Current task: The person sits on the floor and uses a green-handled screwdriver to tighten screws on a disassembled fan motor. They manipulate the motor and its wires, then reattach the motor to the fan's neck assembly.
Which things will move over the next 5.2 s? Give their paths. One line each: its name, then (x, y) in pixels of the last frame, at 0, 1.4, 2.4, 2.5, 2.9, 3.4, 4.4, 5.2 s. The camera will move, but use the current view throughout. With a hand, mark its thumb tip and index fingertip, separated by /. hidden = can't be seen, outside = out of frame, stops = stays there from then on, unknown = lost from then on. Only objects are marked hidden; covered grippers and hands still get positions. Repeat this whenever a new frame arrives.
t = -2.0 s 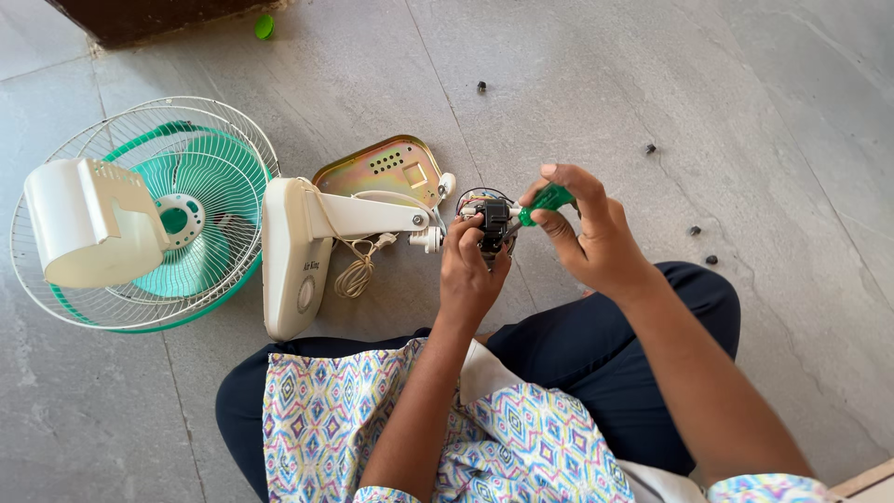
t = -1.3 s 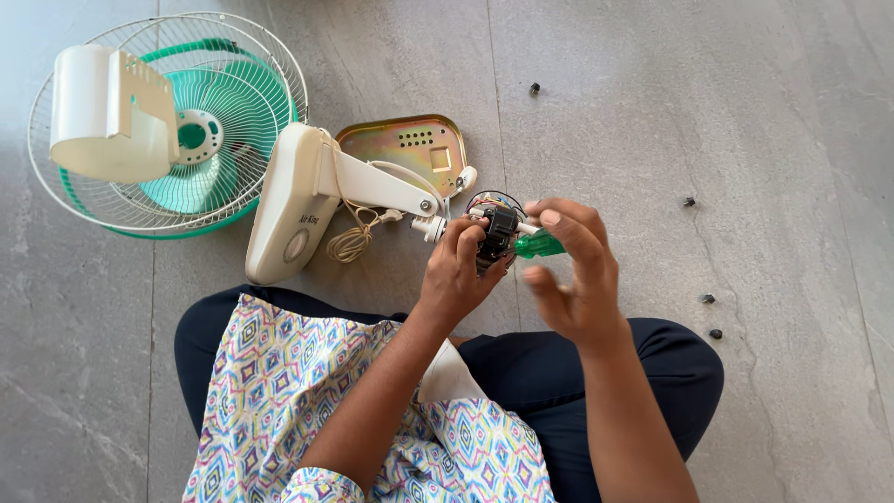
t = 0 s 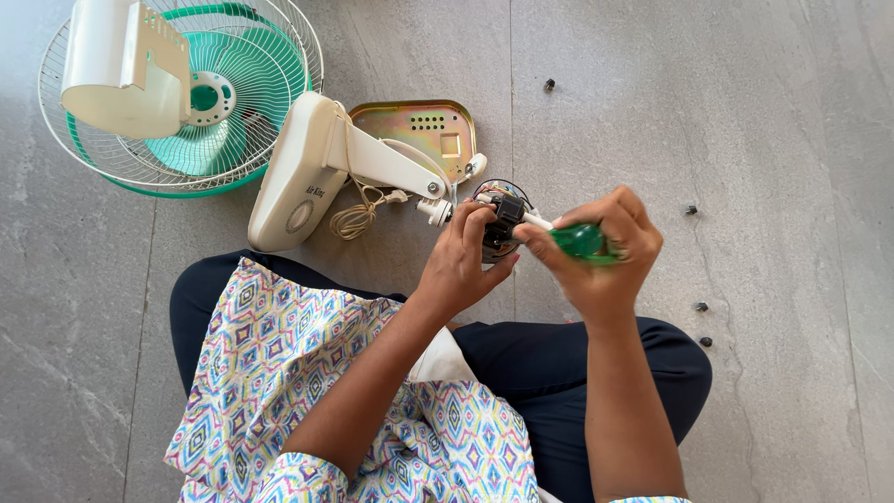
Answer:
green-handled screwdriver: (570, 239) (504, 251) (545, 232) (546, 235) (553, 244) (562, 257) (564, 251) (553, 231)
black fan motor with wires: (503, 219) (513, 206) (494, 201) (492, 196) (491, 204) (489, 215) (493, 201) (478, 219)
left hand: (517, 254)/(494, 210) (505, 251)/(527, 230) (559, 236)/(548, 238) (551, 221)/(546, 238) (548, 218)/(557, 221) (555, 228)/(572, 251) (561, 229)/(570, 251) (588, 233)/(559, 231)
right hand: (518, 235)/(561, 230) (519, 201)/(513, 184) (508, 219)/(514, 208) (505, 222)/(513, 212) (510, 227)/(512, 214) (497, 238)/(509, 220) (506, 227)/(511, 210) (503, 232)/(520, 208)

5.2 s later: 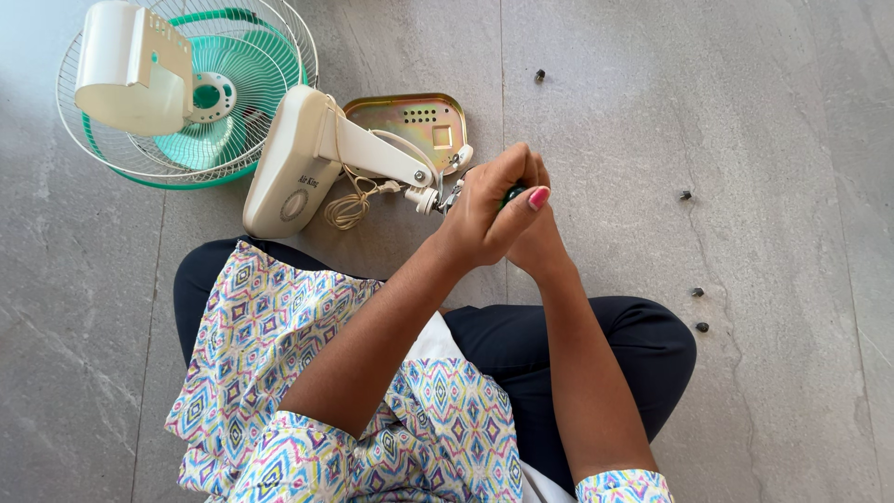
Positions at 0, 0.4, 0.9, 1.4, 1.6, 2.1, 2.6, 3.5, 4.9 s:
green-handled screwdriver: (513, 193) (510, 198) (507, 204) (504, 210) (499, 219) (507, 230) (514, 204) (495, 169) hidden
black fan motor with wires: (457, 196) (457, 197) (470, 188) (461, 184) (462, 188) (480, 198) hidden hidden (453, 199)
left hand: (542, 192)/(521, 194) (548, 186)/(521, 200) (547, 222)/(518, 233) (547, 197)/(534, 191) (536, 207)/(533, 206) (586, 276)/(574, 285) (518, 163)/(523, 204) (467, 129)/(513, 163) (537, 158)/(538, 186)
right hand: (482, 208)/(497, 183) (480, 216)/(490, 189) (484, 225)/(482, 194) (477, 213)/(488, 192) (475, 215)/(476, 193) (492, 173)/(486, 167) (494, 201)/(501, 171) (491, 190)/(485, 171) (483, 196)/(495, 186)

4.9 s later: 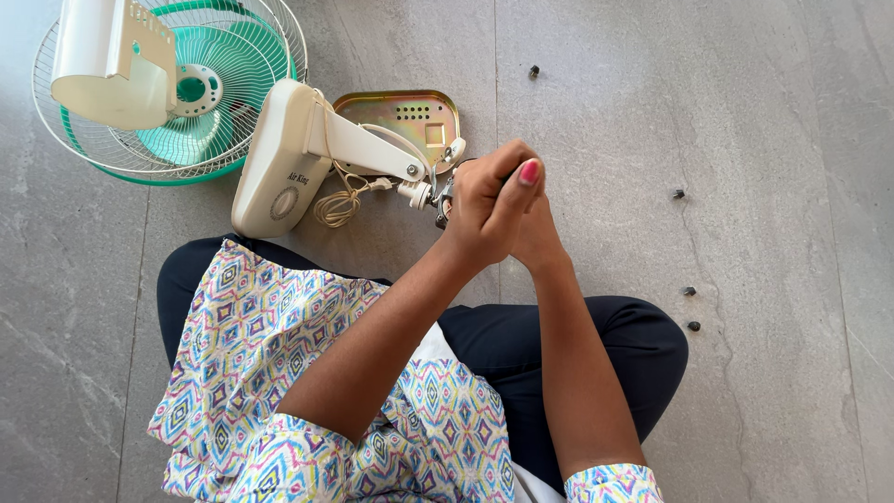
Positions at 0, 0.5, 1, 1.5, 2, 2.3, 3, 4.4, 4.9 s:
green-handled screwdriver: hidden hidden hidden (500, 215) (538, 214) (528, 223) (508, 194) (508, 191) (523, 194)
left hand: (535, 162)/(534, 189) (536, 190)/(515, 213) (553, 184)/(535, 180) (550, 218)/(545, 200) (530, 189)/(541, 218) (534, 187)/(534, 226) (531, 204)/(527, 192) (531, 198)/(531, 167) (555, 199)/(544, 193)

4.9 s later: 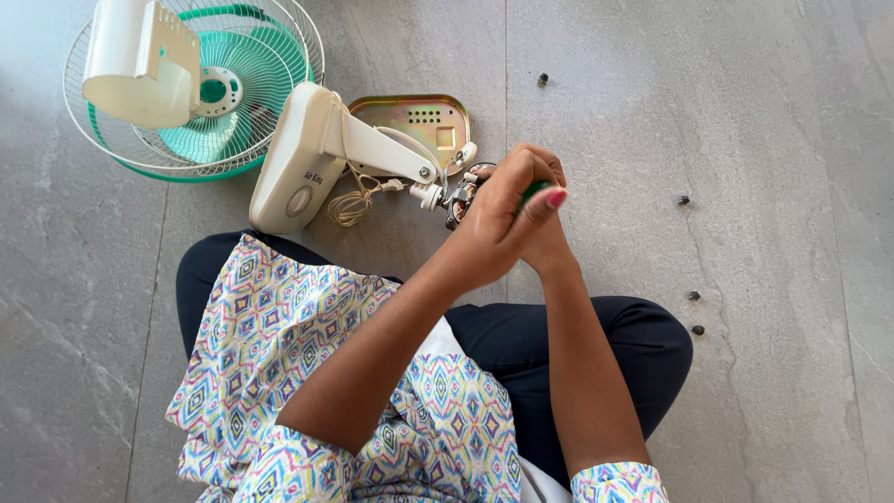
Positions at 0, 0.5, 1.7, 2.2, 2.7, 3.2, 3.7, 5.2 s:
green-handled screwdriver: (532, 193) (531, 212) (519, 182) (539, 198) (547, 205) (536, 200) (524, 195) (523, 209)
left hand: (563, 197)/(553, 193) (527, 191)/(531, 218) (545, 183)/(545, 173) (535, 190)/(559, 199) (545, 179)/(548, 217) (551, 187)/(543, 209) (557, 200)/(538, 177) (517, 215)/(536, 203)
right hand: (482, 204)/(489, 179) (490, 203)/(499, 183) (483, 198)/(494, 180) (488, 206)/(492, 188) (486, 210)/(485, 184) (493, 207)/(493, 198) (478, 208)/(491, 189) (555, 226)/(560, 164)

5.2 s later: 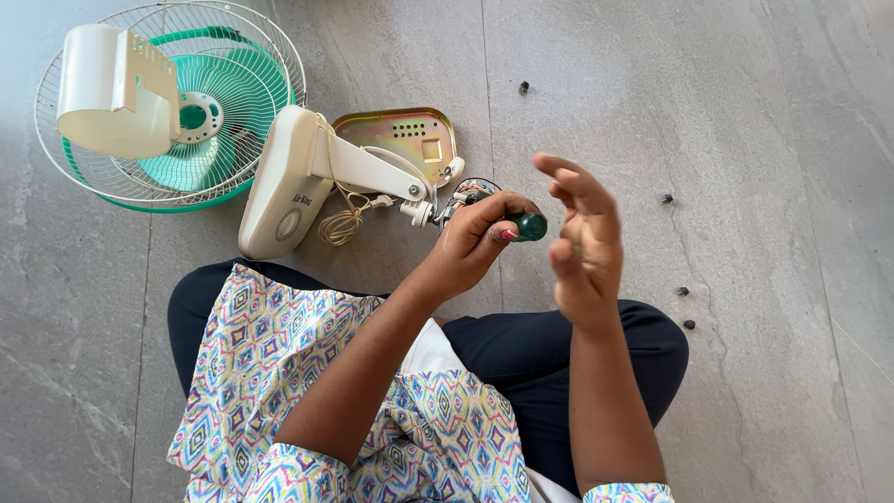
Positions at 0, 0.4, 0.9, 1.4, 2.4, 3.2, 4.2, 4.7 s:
green-handled screwdriver: (522, 225) (504, 223) (480, 222) (505, 213) hidden hidden hidden hidden
black fan motor with wires: (469, 200) (471, 212) (470, 216) stops
left hand: (518, 232)/(534, 217) (484, 256)/(468, 182) (468, 261)/(453, 185) stops
right hand: (562, 247)/(562, 183) (523, 219)/(506, 215) (491, 231)/(494, 207) (497, 236)/(505, 232) (523, 238)/(525, 236) (515, 241)/(522, 238) (504, 228)/(513, 241) (502, 235)/(501, 223)

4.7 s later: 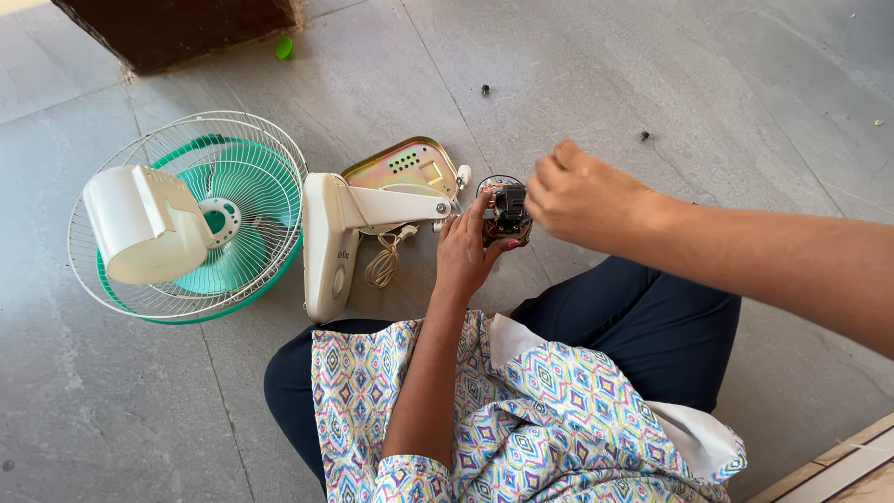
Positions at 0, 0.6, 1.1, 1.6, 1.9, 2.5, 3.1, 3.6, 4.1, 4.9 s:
left hand: (517, 244)/(483, 191) (516, 244)/(483, 191) (518, 247)/(488, 192) (514, 245)/(484, 193) (511, 248)/(482, 194) (510, 245)/(479, 195) (521, 240)/(491, 180) (528, 214)/(489, 173) (519, 221)/(488, 182) (519, 227)/(490, 188)
right hand: (560, 202)/(556, 192) (544, 220)/(552, 207) (574, 203)/(582, 202) (568, 222)/(567, 213) (553, 211)/(561, 211) (533, 220)/(554, 209) (558, 167)/(561, 170) (540, 178)/(541, 175) (536, 182)/(541, 176) (542, 188)/(542, 190)

